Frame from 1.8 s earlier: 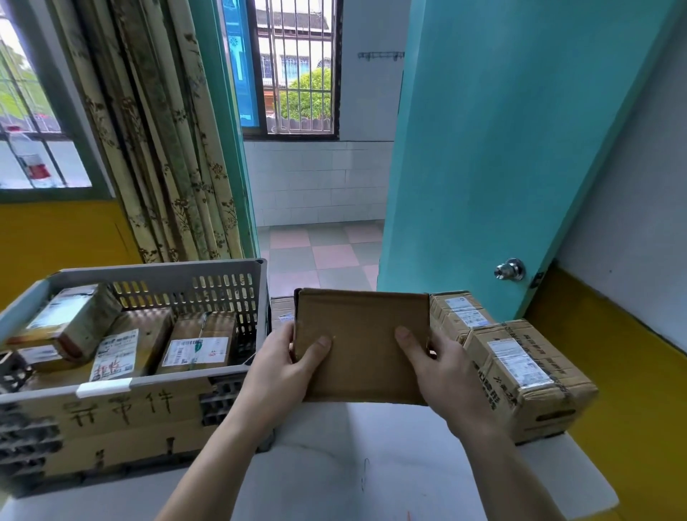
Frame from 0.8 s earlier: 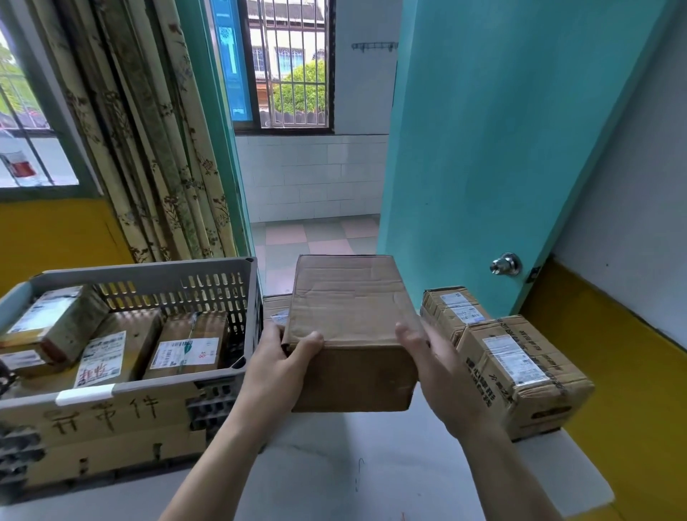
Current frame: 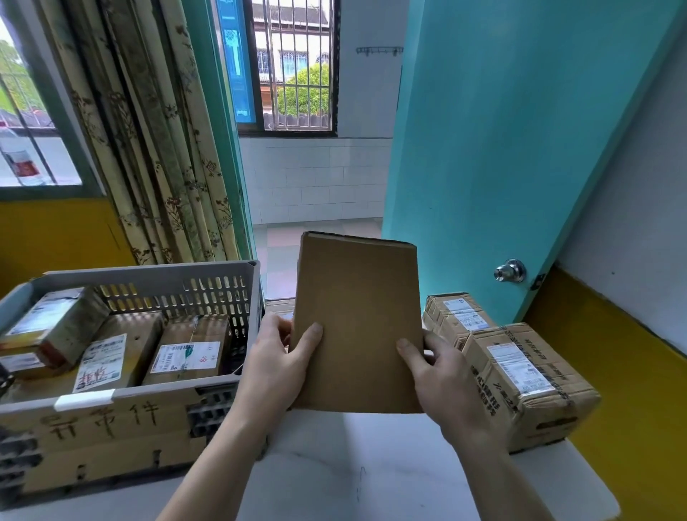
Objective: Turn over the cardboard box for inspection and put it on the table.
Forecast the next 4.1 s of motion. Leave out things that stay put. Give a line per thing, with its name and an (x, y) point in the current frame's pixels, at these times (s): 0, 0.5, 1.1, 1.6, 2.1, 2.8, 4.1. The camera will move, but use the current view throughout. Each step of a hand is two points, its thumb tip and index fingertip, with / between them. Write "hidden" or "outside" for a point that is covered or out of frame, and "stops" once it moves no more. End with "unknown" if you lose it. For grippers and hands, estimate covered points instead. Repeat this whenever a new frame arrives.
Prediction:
cardboard box with 0104 sticker: (357, 322) (346, 343) (339, 365) (339, 365) (341, 347) (347, 334) (344, 314)
left hand: (319, 321)/(301, 334) (313, 316)/(304, 304) (306, 319)/(291, 330) (309, 325)/(303, 312) (297, 310)/(293, 323) (313, 316)/(297, 320) (307, 327)/(295, 319)
right hand: (404, 336)/(398, 333) (385, 340)/(389, 323) (383, 329)/(385, 346) (386, 321)/(390, 343) (394, 317)/(392, 333) (395, 328)/(387, 334) (390, 327)/(390, 324)

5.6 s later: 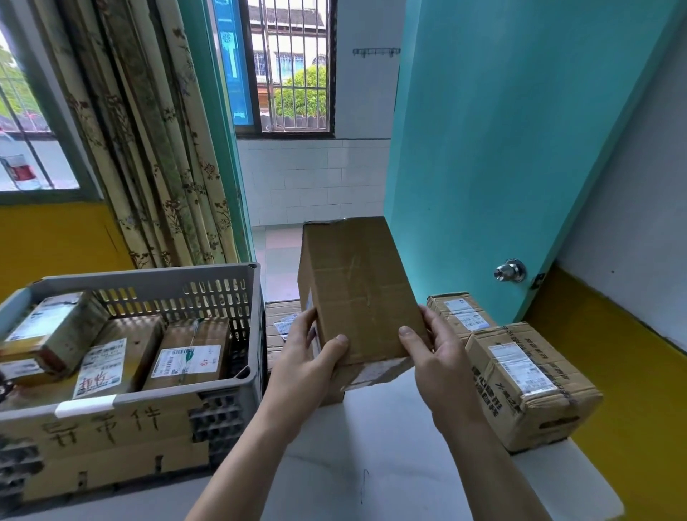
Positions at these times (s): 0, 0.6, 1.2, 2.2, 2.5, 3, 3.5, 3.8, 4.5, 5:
cardboard box with 0104 sticker: (356, 303) (364, 305) (356, 327) (354, 357) (349, 376) (353, 375) (359, 357) (373, 337) (373, 354) (371, 339)
left hand: (348, 335)/(330, 302) (342, 349)/(338, 312) (341, 327)/(330, 314) (338, 325)/(324, 309) (335, 325)/(320, 304) (348, 331)/(324, 321) (325, 309)/(323, 325) (345, 339)/(339, 306) (361, 328)/(341, 298) (343, 314)/(336, 331)
right hand: (403, 328)/(408, 303) (391, 325)/(389, 317) (390, 333)/(396, 328) (380, 320)/(383, 309) (378, 324)/(379, 323) (388, 338)/(390, 335) (404, 323)/(400, 335) (401, 329)/(403, 326) (386, 340)/(400, 320) (410, 320)/(408, 320)

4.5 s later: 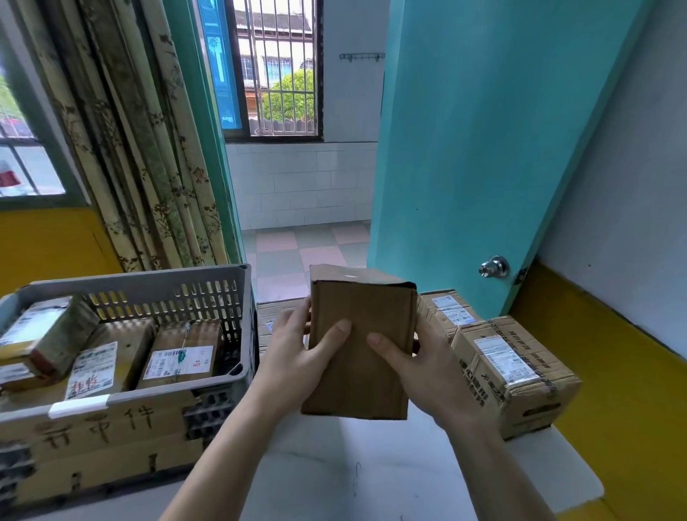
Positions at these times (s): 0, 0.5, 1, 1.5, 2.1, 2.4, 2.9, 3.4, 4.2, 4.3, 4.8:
cardboard box with 0104 sticker: (360, 344) (356, 329) (353, 307) (359, 314) (365, 345) (355, 344) (356, 351) (360, 336) (387, 347) (396, 343) (407, 324)
left hand: (347, 319)/(328, 292) (329, 305)/(324, 323) (337, 328)/(319, 304) (341, 324)/(328, 300) (349, 315)/(325, 283) (335, 318)/(329, 309) (340, 309)/(328, 320) (333, 301)/(332, 315) (364, 317)/(335, 297) (374, 318)/(346, 302) (370, 321)/(353, 296)
right hand: (371, 329)/(384, 310) (393, 310)/(392, 311) (380, 311)/(379, 307) (383, 308)/(383, 302) (385, 319)/(395, 301) (379, 319)/(384, 315) (383, 317)/(395, 286) (385, 313)/(400, 285) (399, 324)/(457, 269) (416, 316)/(456, 276) (448, 292)/(437, 284)

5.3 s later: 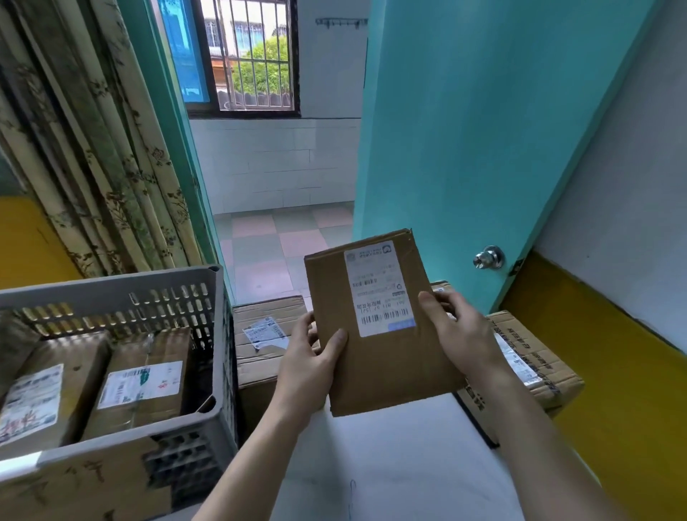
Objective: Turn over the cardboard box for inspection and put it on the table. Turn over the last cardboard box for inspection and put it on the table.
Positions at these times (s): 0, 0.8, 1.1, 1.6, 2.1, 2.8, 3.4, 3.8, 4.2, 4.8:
cardboard box with 0104 sticker: (381, 320) (421, 273) (434, 263) (443, 275) (446, 284) stops
cardboard box with torn label: (268, 352) (268, 352) (268, 352) (268, 352) (268, 352) (268, 352) (268, 352) (268, 352) (281, 349) (316, 338)
left hand: (342, 327)/(329, 307) (396, 282)/(381, 259) (417, 270)/(404, 249) (442, 273)/(426, 260) (445, 281)/(422, 270) (420, 273)/(401, 268) (309, 309)/(295, 306) (274, 360)/(250, 348) (269, 371)/(242, 358) (294, 356)/(269, 342)
right hand: (424, 290)/(424, 295) (466, 256)/(465, 252) (475, 251)/(471, 246) (479, 267)/(478, 255) (479, 276)/(478, 264) (481, 255)/(489, 251) (372, 291)/(380, 283) (319, 338)/(331, 328) (307, 363)/(317, 357) (353, 351)/(357, 355)

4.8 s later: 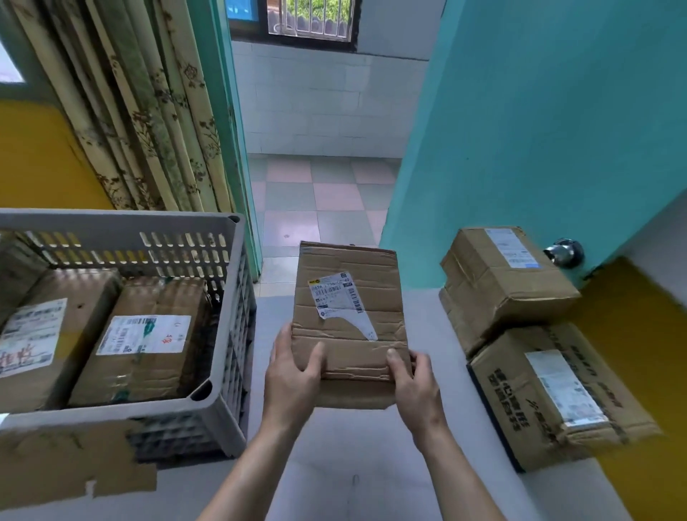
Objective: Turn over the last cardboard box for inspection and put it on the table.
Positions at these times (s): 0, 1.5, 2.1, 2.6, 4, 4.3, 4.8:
cardboard box with torn label: (349, 322) (370, 505) outside outside outside outside outside
left hand: (320, 343)/(294, 317) outside outside outside outside/(289, 505) outside outside
right hand: (392, 349)/(396, 353) outside outside outside outside outside outside

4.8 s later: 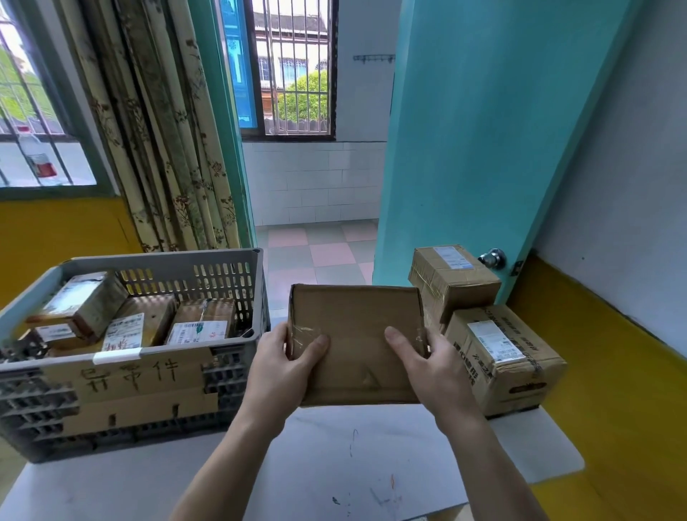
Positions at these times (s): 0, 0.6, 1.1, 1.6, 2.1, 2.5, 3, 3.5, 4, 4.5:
cardboard box with torn label: (355, 345) (350, 349) (353, 341) (347, 324) (342, 312) (339, 308) (336, 315) (339, 322) (339, 337) (343, 348)
left hand: (331, 329)/(321, 327) (316, 326)/(302, 320) (325, 321)/(292, 314) (316, 324)/(296, 295) (311, 325)/(293, 303) (312, 317)/(296, 298) (314, 310)/(298, 301) (315, 316)/(293, 296) (306, 304)/(288, 312) (312, 314)/(281, 290)
right hand: (392, 326)/(396, 329) (385, 320)/(400, 337) (387, 319)/(395, 302) (393, 313)/(404, 304) (387, 314)/(394, 305) (379, 304)/(381, 307) (378, 306)/(386, 314) (373, 293)/(381, 285) (370, 292)/(377, 286) (367, 293)/(384, 296)

